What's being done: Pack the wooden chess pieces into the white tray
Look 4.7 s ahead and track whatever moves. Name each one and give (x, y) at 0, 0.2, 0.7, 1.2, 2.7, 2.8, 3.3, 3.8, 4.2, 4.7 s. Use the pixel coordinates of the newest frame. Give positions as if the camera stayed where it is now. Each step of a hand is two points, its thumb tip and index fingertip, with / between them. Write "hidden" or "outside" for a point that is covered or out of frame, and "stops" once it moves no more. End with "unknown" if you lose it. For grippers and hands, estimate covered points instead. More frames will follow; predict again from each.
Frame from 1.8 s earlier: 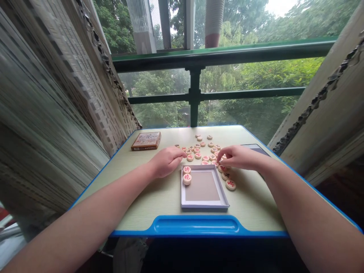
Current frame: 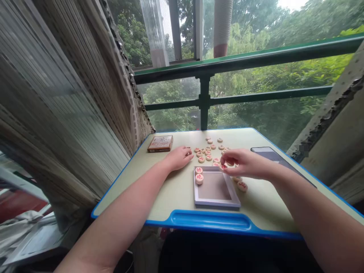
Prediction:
round wooden chess piece with red character: (223, 168) (209, 186) (206, 189) (203, 189) (198, 188) stops
left hand: (193, 155)/(192, 155) (194, 156)/(192, 156) (191, 159)/(192, 155) (188, 166)/(193, 156) (193, 162)/(195, 157) (194, 163)/(195, 157) (194, 167)/(195, 157) (193, 168)/(195, 157) (193, 168)/(195, 157) (182, 165)/(191, 159)
right hand: (225, 170)/(224, 169) (211, 190)/(210, 189) (214, 187)/(213, 182) (208, 187)/(209, 183) (205, 186)/(211, 186) (204, 188)/(211, 187) (204, 182)/(210, 185) (206, 178)/(208, 181) (207, 177)/(202, 175) (214, 170)/(207, 167)

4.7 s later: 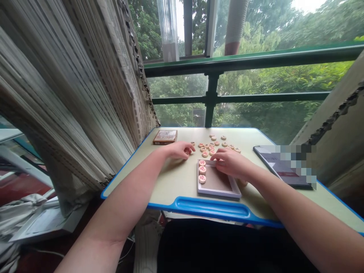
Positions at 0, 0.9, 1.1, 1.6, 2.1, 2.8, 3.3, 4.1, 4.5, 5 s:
round wooden chess piece with red character: hidden hidden hidden hidden hidden hidden (218, 152) (212, 148) stops
left hand: (186, 158)/(194, 153) (193, 150)/(194, 150) (195, 148)/(195, 150) (197, 151)/(205, 152) (201, 152)/(201, 151) (211, 153)/(208, 161) (211, 150)/(211, 151) (211, 149)/(211, 138) (209, 152)/(211, 146) (211, 152)/(211, 148)
right hand: (216, 164)/(210, 161) (228, 148)/(223, 149) (230, 148)/(224, 149) (224, 152)/(218, 152) (235, 152)/(227, 150) (231, 151)/(226, 151) (219, 151)/(218, 150) (212, 153)/(211, 147) stops

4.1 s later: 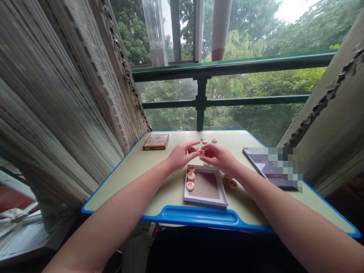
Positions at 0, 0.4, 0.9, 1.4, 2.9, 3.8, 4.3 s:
round wooden chess piece with red character: (201, 152) (201, 151) (200, 153) (191, 155) (192, 157) (192, 156) (192, 152)
left hand: (200, 153)/(201, 142) (199, 156)/(201, 150) (200, 157)/(200, 152) (194, 155)/(193, 150) (194, 162)/(196, 156) (195, 161)/(196, 158) (194, 155)/(193, 152)
right hand: (201, 157)/(201, 152) (203, 156)/(201, 152) (203, 156)/(201, 153) (218, 157)/(215, 158) (214, 162)/(212, 160) (206, 163)/(203, 158) (207, 161)/(201, 162)

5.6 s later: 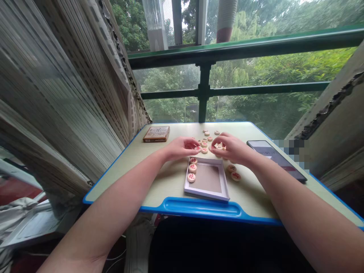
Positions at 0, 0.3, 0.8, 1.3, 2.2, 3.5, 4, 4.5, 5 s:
white tray: (206, 179) (206, 179) (209, 177) (209, 169) stops
round wooden chess piece with red character: (198, 148) (195, 147) (193, 146) (192, 143) (187, 142) (184, 142) (188, 143) (197, 147) (199, 151)
round wooden chess piece with red character: (212, 149) (215, 165) (213, 163) (210, 156) (197, 168) stops
left hand: (200, 153)/(201, 148) (197, 151)/(199, 145) (195, 149)/(196, 144) (196, 147)/(194, 142) (187, 146)/(188, 142) (185, 146)/(187, 142) (189, 147)/(190, 142) (197, 152)/(200, 145) (197, 157)/(201, 150)
right hand: (211, 149)/(211, 147) (216, 167)/(218, 166) (212, 164)/(215, 164) (210, 155)/(213, 157) (196, 169)/(198, 166) (199, 172)/(198, 168) (197, 170)/(201, 166) (199, 156)/(197, 150) (200, 154)/(200, 152)

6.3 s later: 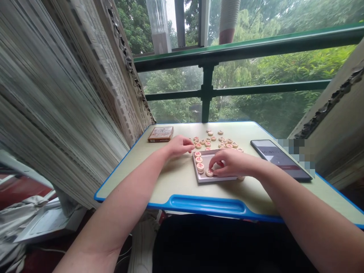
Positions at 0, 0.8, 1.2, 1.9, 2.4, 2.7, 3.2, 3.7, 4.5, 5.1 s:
white tray: (214, 166) (214, 166) (214, 166) (214, 166) (214, 166) (215, 166) (212, 170) (207, 174) stops
round wooden chess piece with red character: (209, 173) (205, 174) (201, 176) (200, 176) (202, 177) (202, 177) (202, 177) (202, 177) hidden hidden
round wooden chess piece with red character: hidden hidden hidden hidden (225, 150) (226, 149) (225, 152) (225, 154) (193, 180) (191, 181)
left hand: (195, 148)/(195, 149) (195, 148)/(194, 151) (195, 149)/(194, 152) (196, 152)/(193, 156) (197, 151)/(196, 156) (197, 151)/(194, 156) (198, 153)/(195, 157) (193, 155)/(194, 157) stops
right hand: (214, 172)/(211, 171) (211, 173)/(211, 173) (209, 175)/(211, 175) (207, 176)/(211, 175) (229, 148)/(227, 149) (228, 151)/(223, 148) (223, 151)/(223, 152) (225, 153)/(224, 153) (196, 183)/(196, 179) (194, 183)/(193, 184)

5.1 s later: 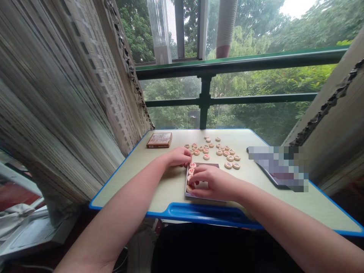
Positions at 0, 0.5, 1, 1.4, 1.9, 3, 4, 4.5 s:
left hand: (189, 162)/(191, 164) (189, 162)/(191, 164) (189, 162)/(190, 164) (189, 162)/(189, 164) (188, 159)/(190, 162) (172, 139)/(174, 137) (184, 142)/(191, 140) (199, 144)/(199, 140)
right hand: (193, 191)/(192, 191) (191, 190)/(191, 193) (209, 159)/(205, 161) (213, 151)/(208, 147) (226, 148)/(220, 145) (225, 154)/(223, 154) (204, 140)/(201, 140) (200, 138)/(198, 140)

